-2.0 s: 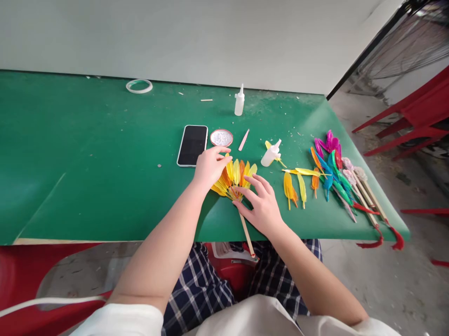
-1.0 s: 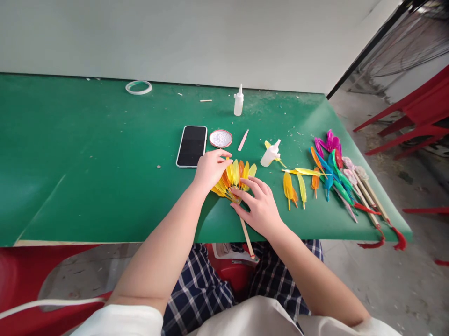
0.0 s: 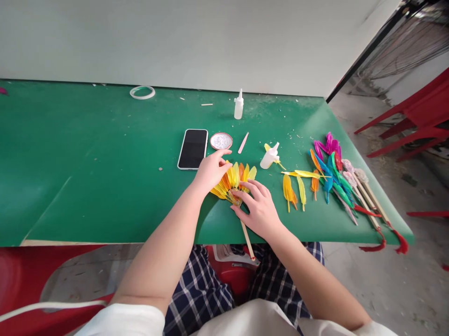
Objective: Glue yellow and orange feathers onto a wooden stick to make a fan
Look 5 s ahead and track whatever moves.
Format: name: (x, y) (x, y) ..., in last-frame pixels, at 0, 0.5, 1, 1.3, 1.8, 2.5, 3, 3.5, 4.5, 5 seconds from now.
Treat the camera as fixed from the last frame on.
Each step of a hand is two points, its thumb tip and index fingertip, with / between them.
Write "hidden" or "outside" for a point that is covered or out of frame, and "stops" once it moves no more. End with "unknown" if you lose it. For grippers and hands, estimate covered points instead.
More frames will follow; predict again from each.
yellow and orange feather fan with wooden handle and red tassel: (234, 189) (234, 190) (234, 190) (234, 190) (234, 190) (234, 190) (234, 190) (234, 190) (229, 160) (233, 163)
left hand: (230, 164)/(232, 153) (231, 164)/(233, 152) (223, 155)/(226, 146) (232, 164)/(231, 150) (235, 169)/(234, 152) (235, 169)/(235, 153) (234, 169)/(235, 154) (235, 170)/(235, 154) (236, 170)/(237, 168) (241, 176)/(240, 173)
right hand: (236, 205)/(234, 193) (235, 206)/(233, 193) (236, 205)/(233, 193) (236, 206)/(233, 193) (236, 206)/(234, 193) (235, 206)/(234, 193) (235, 206)/(233, 195) (236, 206)/(235, 194) (229, 195)/(234, 205) (248, 145)/(248, 150)

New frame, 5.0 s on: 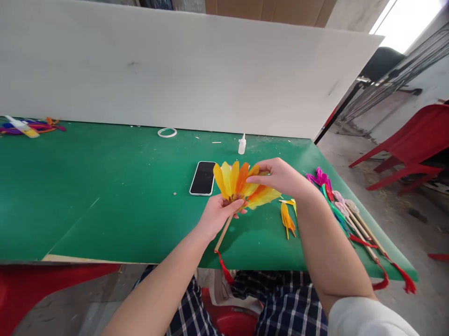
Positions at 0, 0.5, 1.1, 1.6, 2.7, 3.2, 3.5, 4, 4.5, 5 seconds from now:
yellow and orange feather fan with wooden handle and red tassel: (239, 189) (235, 185) (236, 184) (235, 183) (236, 184) (235, 184) (235, 184) (234, 182) stops
left hand: (244, 200)/(243, 198) (240, 196)/(241, 196) (242, 194)/(242, 193) (239, 192)/(241, 190) (241, 193)/(242, 191) (241, 192)/(241, 190) (241, 192)/(241, 190) (239, 191)/(240, 188) stops
right hand: (249, 177)/(249, 180) (248, 176)/(246, 179) (243, 178)/(243, 181) (246, 173)/(245, 180) (244, 177)/(242, 178) stops

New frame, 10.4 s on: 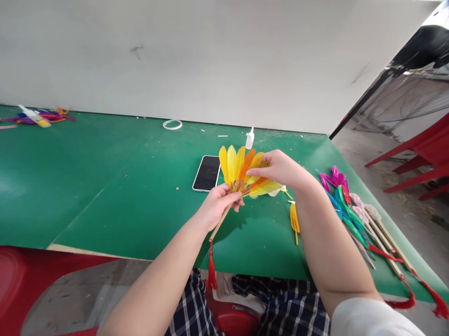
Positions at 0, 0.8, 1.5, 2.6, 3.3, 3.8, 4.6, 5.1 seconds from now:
yellow and orange feather fan with wooden handle and red tassel: (241, 179) (242, 179) (220, 161) (225, 168) (218, 179) stops
left hand: (243, 194)/(242, 194) (244, 190)/(245, 185) (225, 170)/(222, 166) (198, 157)/(195, 148) (213, 172)/(212, 171) stops
right hand: (249, 173)/(247, 173) (249, 172)/(250, 174) (282, 133)/(280, 125) (229, 177)/(228, 175) (223, 187)/(222, 185) stops

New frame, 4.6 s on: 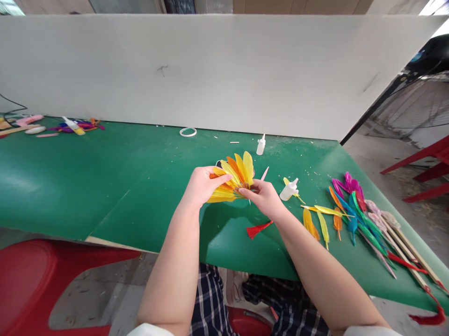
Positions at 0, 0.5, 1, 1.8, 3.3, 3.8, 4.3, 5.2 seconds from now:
yellow and orange feather fan with wooden handle and red tassel: (235, 183) (235, 182) (243, 175) (267, 162) (265, 163) (265, 162) (257, 165) (259, 165)
left hand: (233, 176)/(231, 175) (232, 175)/(231, 174) (232, 173)/(226, 155) (226, 171)/(218, 163) (228, 202)/(219, 186) (202, 172)/(198, 159) (229, 165)/(238, 168) (263, 184)/(262, 186)
right hand: (241, 189)/(237, 187) (240, 189)/(237, 186) (246, 182)/(244, 180) (268, 168)/(266, 169) (267, 168)/(265, 170) (267, 168)/(265, 169) (261, 171)/(259, 172) (261, 171)/(258, 171)

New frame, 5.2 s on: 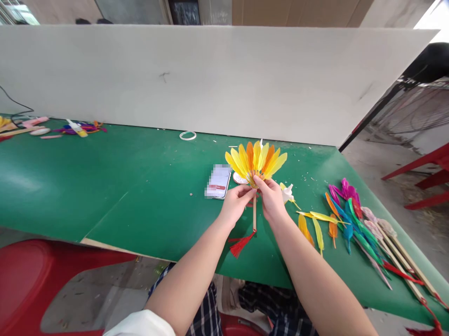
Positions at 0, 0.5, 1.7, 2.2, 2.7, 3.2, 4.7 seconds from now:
yellow and orange feather fan with wooden handle and red tassel: (254, 171) (255, 171) (242, 176) (241, 175) (236, 181) (235, 182) (238, 172)
left hand: (257, 189)/(257, 191) (256, 189)/(255, 191) (241, 179)/(237, 174) (241, 179)/(238, 175) (220, 170)/(209, 156) (223, 175)/(215, 158) (243, 181)/(245, 181)
right hand: (256, 177)/(253, 176) (255, 177)/(254, 176) (244, 184)/(242, 181) (243, 184)/(242, 183) (240, 189)/(238, 190) (239, 189)/(237, 190) (242, 186)/(243, 187)

